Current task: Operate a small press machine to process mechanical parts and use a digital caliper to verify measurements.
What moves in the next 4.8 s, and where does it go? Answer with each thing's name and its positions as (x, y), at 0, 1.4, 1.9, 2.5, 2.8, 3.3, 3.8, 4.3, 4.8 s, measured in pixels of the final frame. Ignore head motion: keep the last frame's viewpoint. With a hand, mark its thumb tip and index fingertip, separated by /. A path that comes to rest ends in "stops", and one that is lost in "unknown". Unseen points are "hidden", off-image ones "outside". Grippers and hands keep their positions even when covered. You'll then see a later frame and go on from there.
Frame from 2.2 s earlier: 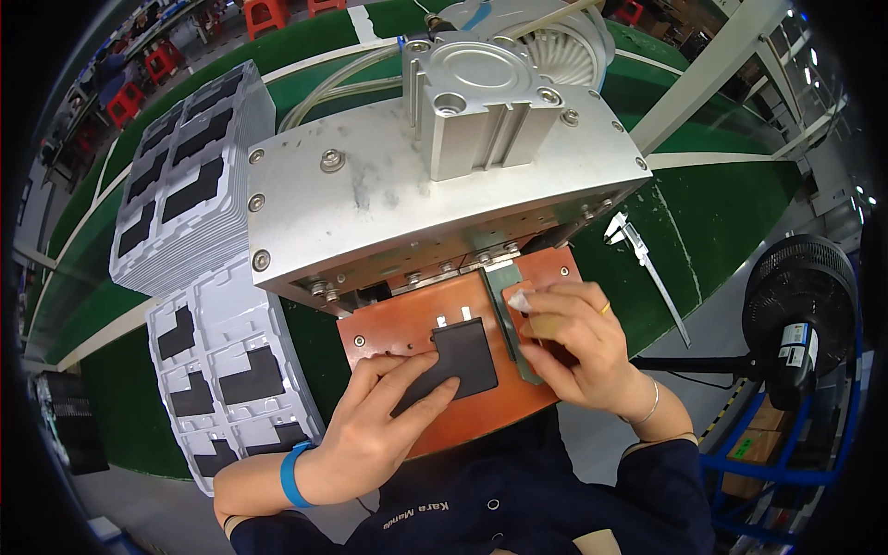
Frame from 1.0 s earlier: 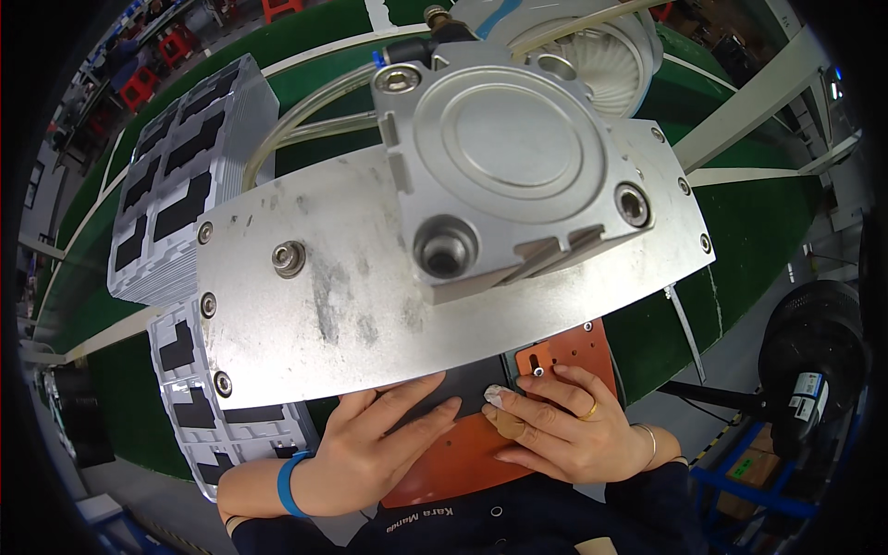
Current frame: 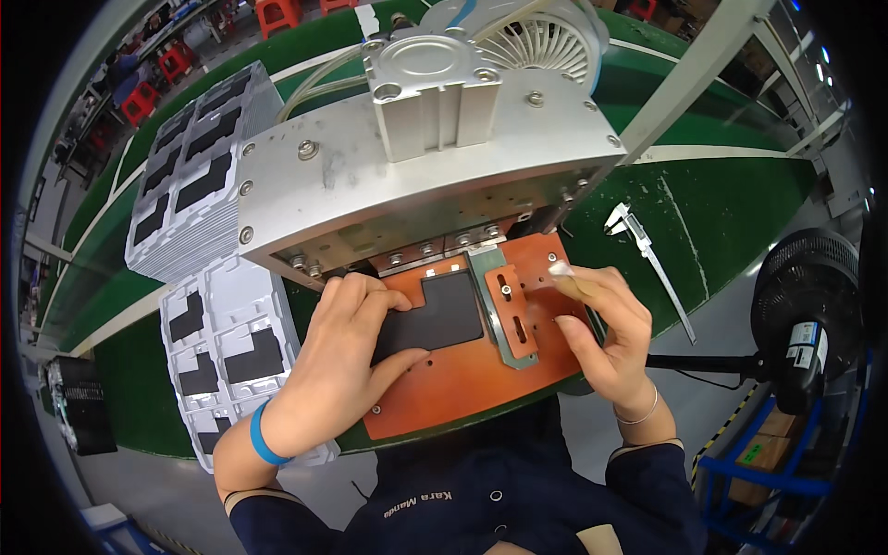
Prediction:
black L-shaped battery cell: (437, 319) (409, 363) (402, 385) (404, 395) (403, 394) stops
digital caliper: (648, 255) (652, 252) (664, 275) (585, 339) (585, 341) (581, 361) (571, 365) (572, 374) (570, 379)
left hand: (411, 360)/(401, 312) (429, 332)/(420, 314) (428, 345)/(420, 334) (433, 355)/(424, 345) (431, 353)/(420, 343) (428, 351)/(419, 343) stops
right hand: (552, 323)/(554, 278) (644, 268)/(652, 249) (637, 292)/(663, 246) (557, 343)/(575, 294) (554, 342)/(575, 298) (553, 361)/(579, 321) (544, 364)/(568, 322) (545, 369)/(570, 337) (545, 368)/(572, 338)

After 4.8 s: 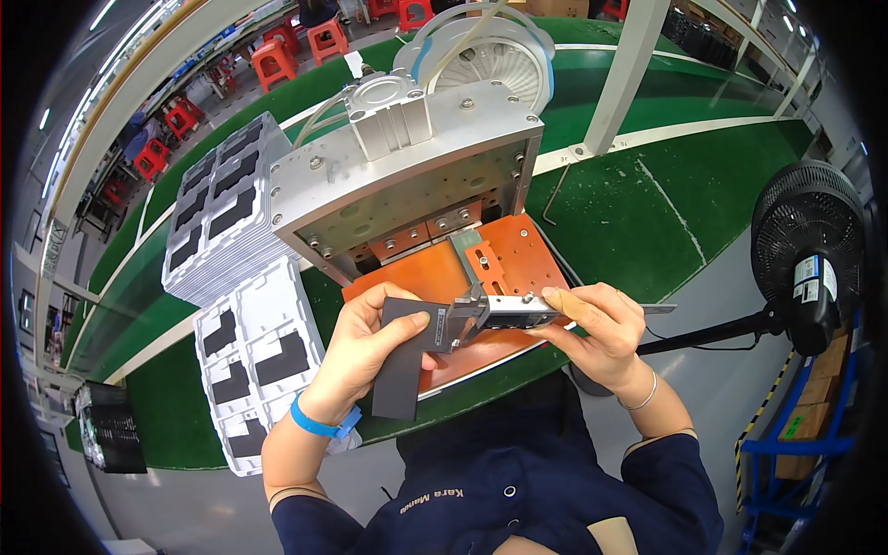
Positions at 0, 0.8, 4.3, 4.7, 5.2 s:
black L-shaped battery cell: (402, 355) (404, 353) (265, 279) stops
black L-shaped battery cell: (283, 361) (283, 361) (330, 332) (446, 322) (458, 329)
digital caliper: (534, 312) (534, 314) (617, 218) stops
left hand: (423, 314)/(417, 309) (422, 314)/(416, 309) (320, 345)/(311, 342) (430, 347)/(416, 307) (434, 370)/(442, 337)

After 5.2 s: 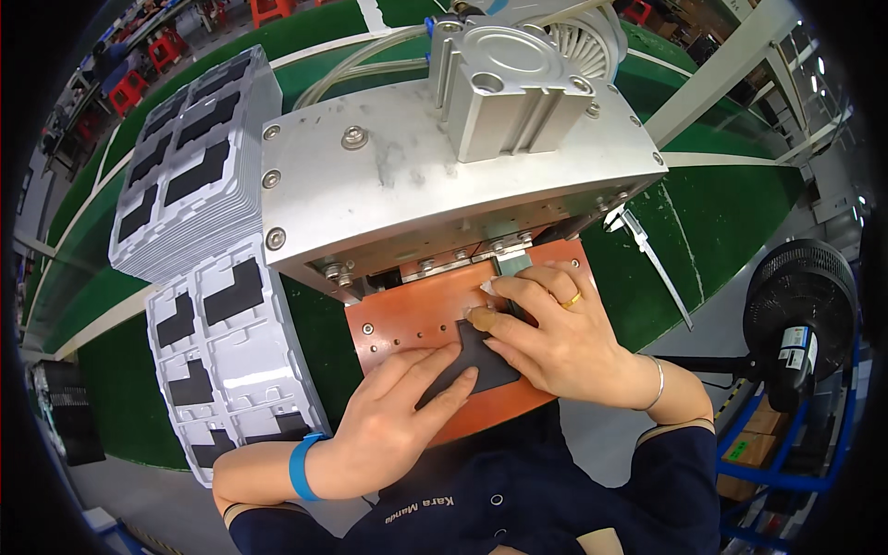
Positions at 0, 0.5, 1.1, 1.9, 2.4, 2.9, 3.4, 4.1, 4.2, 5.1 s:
black L-shaped battery cell: (479, 361) (477, 362) (479, 360) (462, 316) (461, 337) (471, 336) (463, 326) (428, 356) (303, 350) (258, 368)
left hand: (448, 406)/(466, 375) (433, 414)/(465, 376) (431, 417)/(465, 379) (436, 363)/(453, 327) (439, 376)/(457, 338) (436, 371)/(456, 334) (435, 367)/(454, 334) (389, 386)/(375, 362) (284, 382)/(264, 355) (209, 378)/(185, 378)
right hand: (498, 336)/(485, 314) (491, 351)/(478, 323) (515, 336)/(502, 325) (518, 384)/(509, 332) (515, 396)/(499, 340) (536, 380)/(537, 322) (516, 388)/(499, 342) (538, 351)/(539, 311) stops

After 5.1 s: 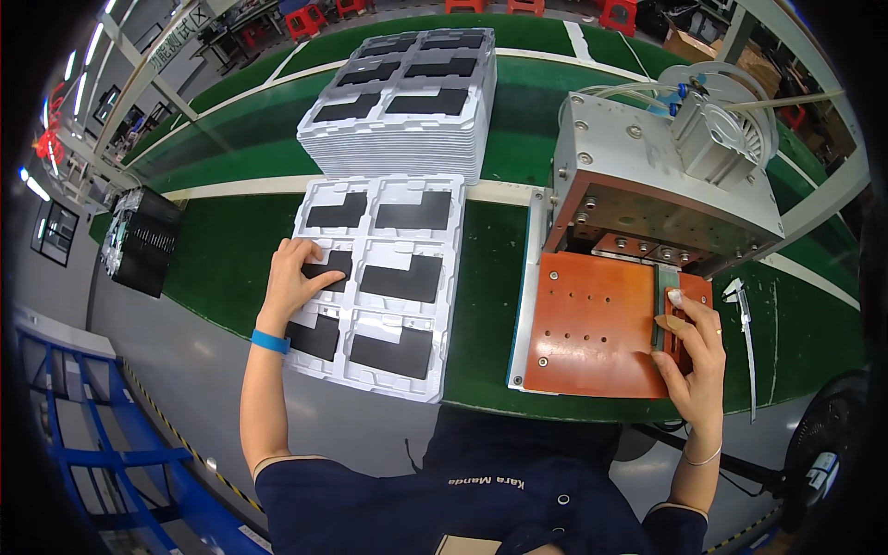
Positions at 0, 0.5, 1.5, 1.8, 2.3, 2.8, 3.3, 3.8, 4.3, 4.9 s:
black L-shaped battery cell: (329, 272) (432, 272) (615, 327) (611, 326) (618, 334) stops
left hand: (338, 275)/(314, 264) (436, 276)/(389, 284) (385, 267)/(373, 270) (451, 287)/(459, 272) (568, 366)/(600, 343) (558, 371)/(600, 346) stops
right hand: (650, 357)/(664, 325) (650, 352)/(668, 314) (637, 375)/(654, 344) (629, 371)/(641, 343) (637, 321)/(630, 303) (637, 333)/(632, 310) (646, 328)/(650, 314) (646, 328)/(632, 302) (637, 334)/(622, 304) (669, 328)/(667, 292)

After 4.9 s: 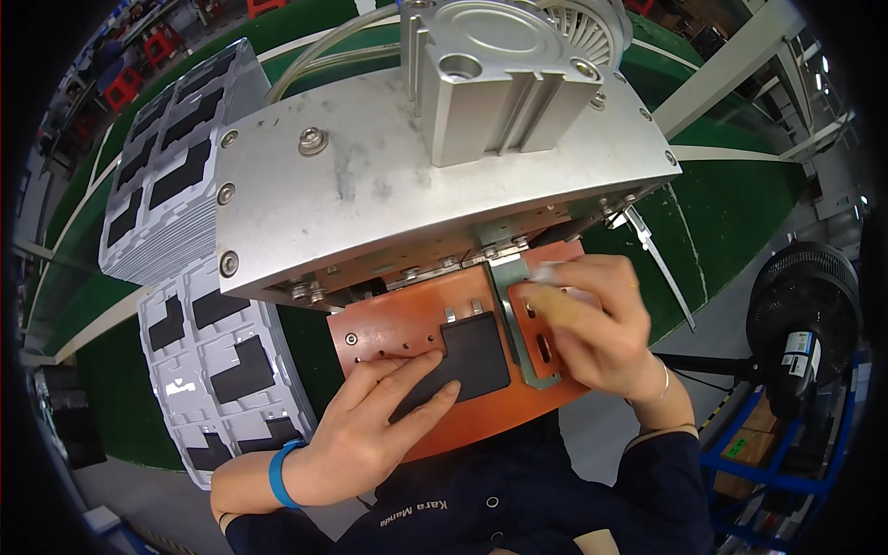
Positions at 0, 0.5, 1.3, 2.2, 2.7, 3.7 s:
black L-shaped battery cell: (468, 359) (460, 324) (461, 339) (463, 333) (462, 343) (462, 322)
left hand: (412, 422)/(447, 385) (408, 388)/(444, 348) (416, 387)/(450, 356) (409, 384)/(444, 350) (416, 387)/(448, 357) (424, 380)/(434, 362)
right hand: (538, 327)/(512, 298) (521, 397)/(505, 357) (512, 410)/(492, 361) (528, 398)/(526, 343) (517, 412)/(502, 369) (519, 400)/(501, 353)

